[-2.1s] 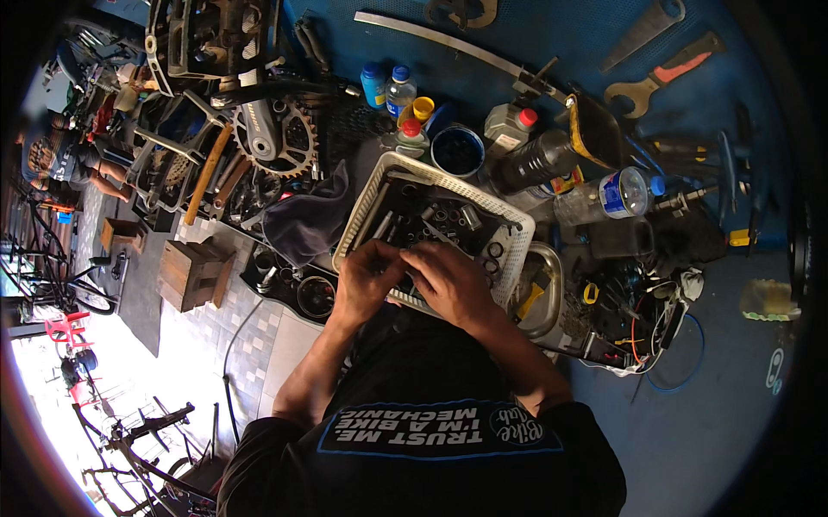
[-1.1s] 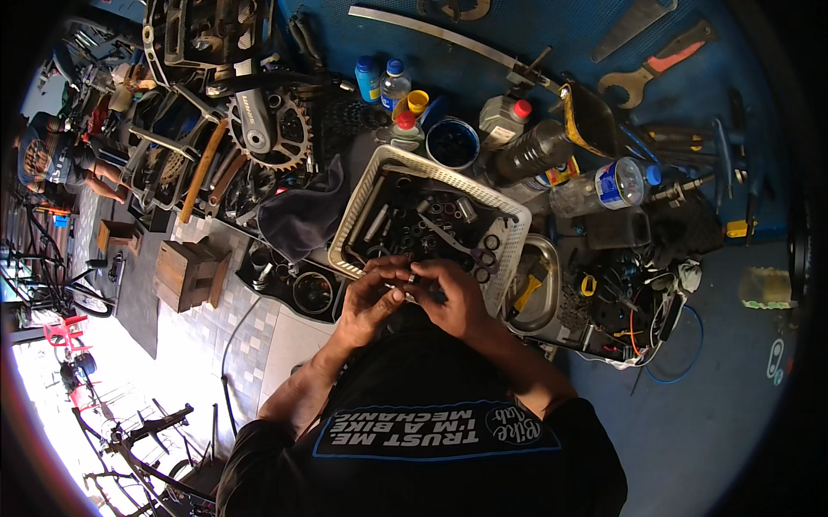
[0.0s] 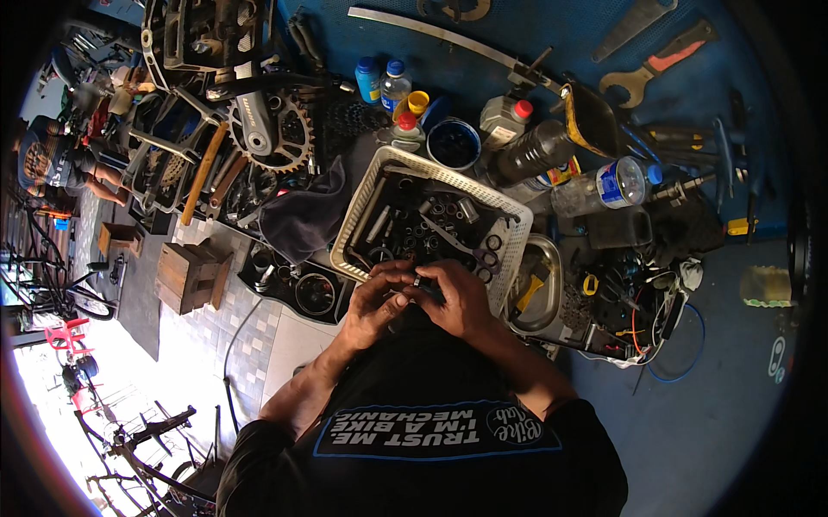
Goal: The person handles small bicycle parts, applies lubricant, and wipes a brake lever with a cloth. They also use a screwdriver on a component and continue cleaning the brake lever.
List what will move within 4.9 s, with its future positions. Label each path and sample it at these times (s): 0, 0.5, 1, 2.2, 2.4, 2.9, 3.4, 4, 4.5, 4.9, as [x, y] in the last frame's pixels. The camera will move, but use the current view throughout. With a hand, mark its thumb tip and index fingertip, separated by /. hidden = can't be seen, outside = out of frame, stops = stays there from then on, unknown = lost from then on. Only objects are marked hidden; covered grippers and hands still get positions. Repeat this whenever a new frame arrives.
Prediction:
small metal pivot bolt: [418, 283] [420, 296] [432, 231] [439, 231] [440, 231] [430, 216] [433, 233] stops
left hand: [405, 301]/[412, 281] [413, 303]/[418, 282] [399, 271]/[398, 256] [358, 249]/[381, 279] [373, 259]/[385, 281] [367, 282]/[377, 245] unknown
right hand: [409, 291]/[424, 272] [414, 291]/[426, 270] [438, 257]/[448, 237] [436, 242]/[448, 221] [437, 243]/[450, 221] [431, 235]/[436, 224] [413, 264]/[415, 256] [425, 269]/[426, 257] stops

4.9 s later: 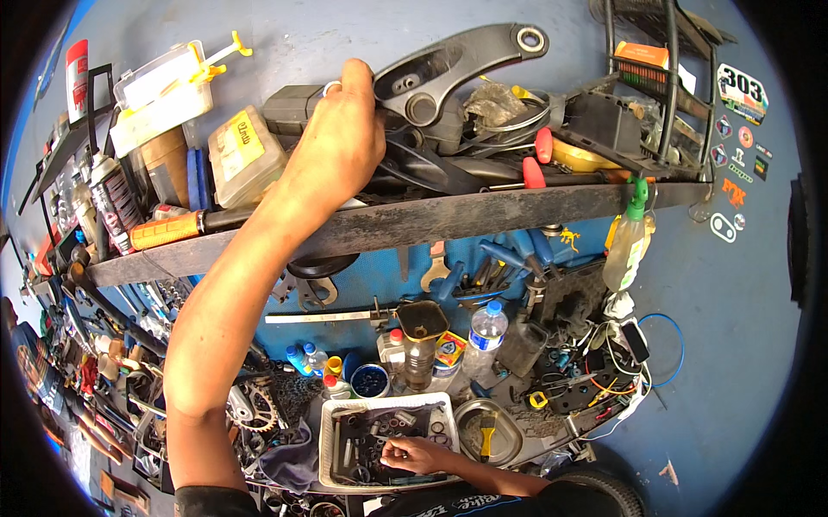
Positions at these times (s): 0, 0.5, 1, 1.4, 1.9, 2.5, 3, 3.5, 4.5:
black suspension rocker link: [431, 78] [347, 18] [278, 42] [313, 195] [372, 353] [374, 406] [332, 480] [302, 494] [334, 481]
black suspension rocker link: [424, 164] [354, 139] [261, 189] [299, 324] [357, 397] [372, 421] [369, 434] [301, 452] [298, 439]
left hand: [369, 111]/[358, 93] [275, 57]/[266, 36] [171, 118]/[159, 96] [210, 279]/[198, 238] [261, 348]/[260, 338] [290, 394]/[284, 379] [326, 500]/[318, 483] [293, 516]/[280, 511] [325, 508]/[311, 505]
right hand: [383, 463]/[384, 457] [388, 425]/[395, 429] [391, 309]/[339, 298] [354, 337]/[331, 331] [397, 402]/[393, 389] [408, 410]/[420, 412] [382, 438]/[393, 441] [311, 451]/[318, 439] [318, 465]/[334, 469]

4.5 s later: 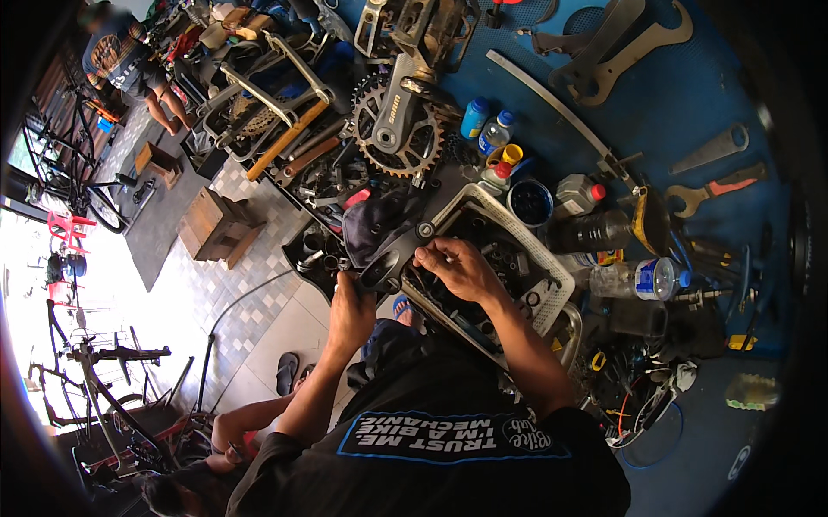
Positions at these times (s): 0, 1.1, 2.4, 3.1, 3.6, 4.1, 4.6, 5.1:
black suspension rocker link: [391, 257] [331, 283] [341, 250] [297, 288] [304, 249] [328, 229] [322, 226] [293, 245]
dark grey-purple cloth: [371, 225] [371, 225] [375, 222] [350, 245] [380, 270] [414, 271] [464, 255] [361, 199]
left hand: [367, 292]/[355, 280] [357, 283]/[367, 280] [357, 246]/[370, 265] [268, 269]/[308, 274] [312, 246]/[340, 235] [350, 236]/[362, 237] [292, 220]/[344, 212] [257, 227]/[290, 209]
right hand: [415, 256]/[421, 266] [497, 245]/[492, 233] [407, 215]/[385, 195] [406, 200]/[394, 178] [382, 254]/[367, 241] [454, 280]/[438, 260] [524, 247]/[489, 199] [385, 231]/[382, 207]

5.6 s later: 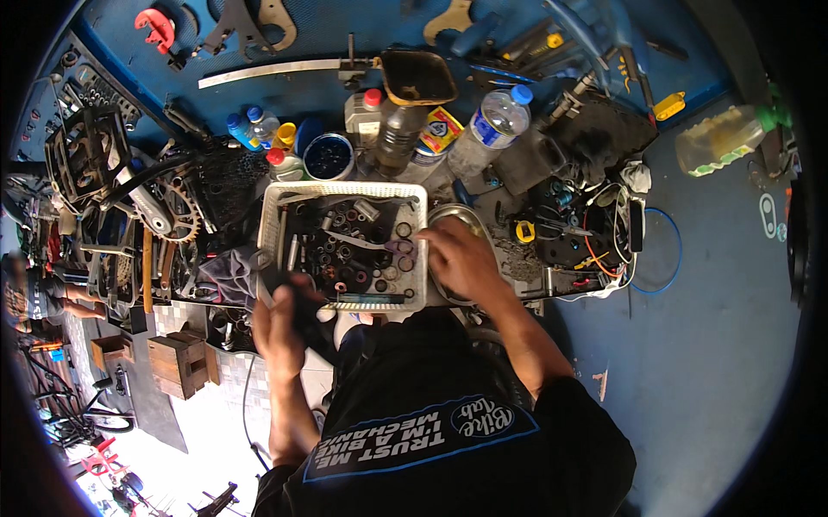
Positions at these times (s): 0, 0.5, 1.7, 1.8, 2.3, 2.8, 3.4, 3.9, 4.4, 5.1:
black suspension rocker link: [298, 308] [430, 221] [465, 219] [464, 217] [445, 227] [466, 219] [472, 213] [468, 214] [454, 232] [472, 220]
yellow-handled brush: hidden [476, 251] [507, 213] [505, 219] [540, 230] [503, 254] [509, 213] [519, 212] [513, 257] [504, 218]
left hand: [277, 287]/[297, 277] [438, 201]/[422, 204] [478, 213]/[451, 206] [473, 205]/[447, 201] [441, 183]/[444, 199] [477, 188]/[458, 196] [479, 196]/[453, 195] [481, 203]/[452, 195] [468, 193]/[454, 202] [485, 200]/[470, 194]
right hand: [432, 256]/[418, 242] [475, 262]/[474, 244] [486, 215]/[484, 227] [491, 209]/[483, 224] [522, 232]/[517, 223] [497, 252]/[495, 243] [496, 204]/[486, 215] [501, 205]/[490, 215] [510, 252]/[503, 245] [483, 233]/[488, 230]

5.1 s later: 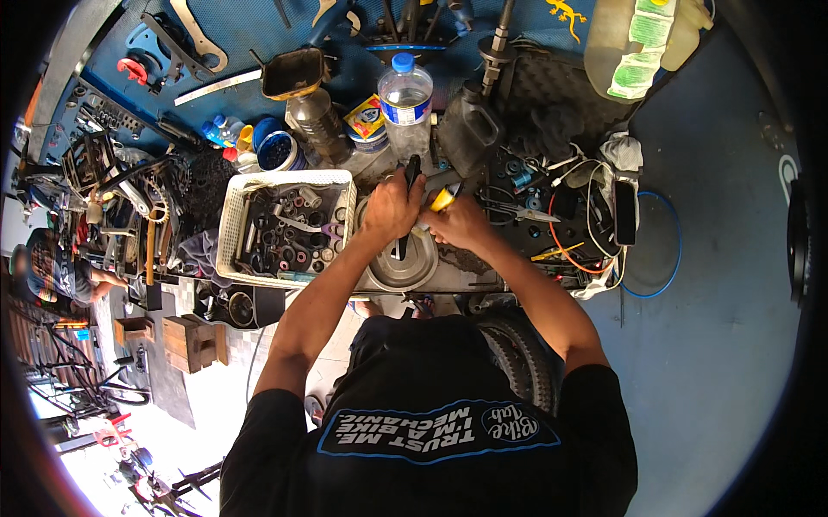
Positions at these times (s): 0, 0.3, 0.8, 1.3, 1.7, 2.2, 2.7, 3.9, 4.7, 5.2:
black suspension rocker link: [408, 204] [391, 202] [400, 211] [449, 253] [458, 247] hidden hidden hidden hidden hidden
black suspension rocker link: hidden hidden hidden hidden hidden hidden [214, 200] [280, 190] [391, 193] [398, 196]
yellow-handled brush: [442, 200] [470, 203] [431, 245] [540, 205] [530, 218] [487, 218] [410, 225] [433, 218] [475, 222] [458, 229]
left hand: [418, 182]/[407, 177] [399, 172]/[388, 177] [413, 181]/[409, 179] [457, 235]/[443, 220] [456, 239]/[442, 221] [275, 225]/[270, 220] [232, 223]/[227, 210] [256, 175]/[282, 174] [376, 157]/[389, 172] [375, 152]/[382, 168]
right hand: [415, 216]/[427, 215] [442, 202]/[446, 211] [421, 244]/[418, 234] [512, 195]/[518, 184] [506, 212]/[507, 201] [458, 208]/[455, 194] [379, 218]/[382, 203] [405, 223]/[410, 191] [440, 200]/[440, 199] [436, 215]/[440, 207]

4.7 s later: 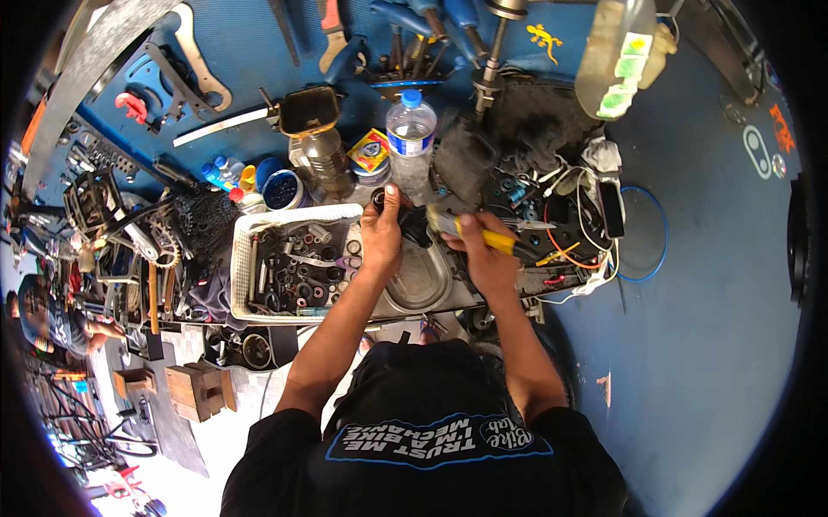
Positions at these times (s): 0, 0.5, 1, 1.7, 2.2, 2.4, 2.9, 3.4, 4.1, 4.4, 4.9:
black suspension rocker link: [408, 220] [414, 222] [422, 220] [402, 226] [415, 220] [416, 238] [400, 230] [402, 219] [427, 213] [413, 203] [419, 204]
yellow-handled brush: [488, 237] [472, 245] [473, 232] [471, 246] [475, 234] [485, 226] [492, 216] [442, 253] [479, 210] [486, 229] [450, 247]
left hand: [391, 187]/[403, 201] [389, 183]/[396, 198] [404, 183]/[409, 197] [371, 184]/[367, 197] [374, 197]/[389, 188] [350, 242]/[400, 221] [395, 254]/[394, 242] [402, 246]/[392, 232] [419, 240]/[408, 224] [414, 230]/[406, 221] [416, 227]/[414, 216]
right hand: [455, 221]/[452, 220] [451, 236]/[454, 228] [452, 220]/[453, 219] [453, 242]/[453, 233] [458, 223]/[445, 233] [458, 222]/[454, 223] [469, 211]/[469, 205] [439, 253]/[430, 232] [454, 207]/[448, 213] [483, 217]/[471, 216] [463, 246]/[431, 230]

